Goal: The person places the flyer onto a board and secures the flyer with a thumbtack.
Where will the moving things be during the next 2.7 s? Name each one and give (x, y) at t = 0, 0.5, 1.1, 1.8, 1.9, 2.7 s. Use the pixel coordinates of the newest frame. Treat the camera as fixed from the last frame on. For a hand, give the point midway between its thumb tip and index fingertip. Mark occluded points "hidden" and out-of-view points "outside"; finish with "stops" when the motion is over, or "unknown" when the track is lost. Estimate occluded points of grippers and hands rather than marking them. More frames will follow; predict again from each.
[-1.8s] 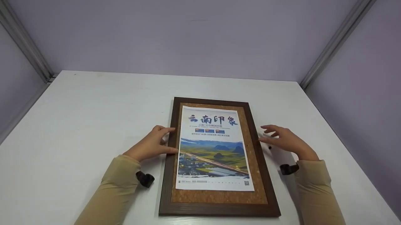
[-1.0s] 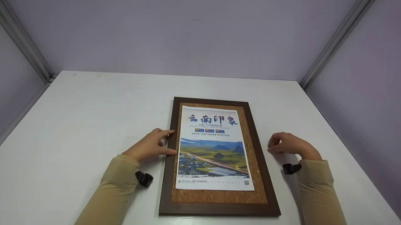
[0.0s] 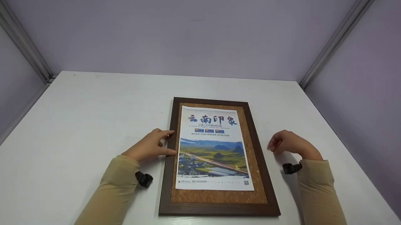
small dark thumbtack: hidden hidden (263, 149) (261, 141) (261, 136) (229, 102)
right hand: (271, 150) (268, 144) (264, 148) (261, 140) (261, 135) (228, 102)

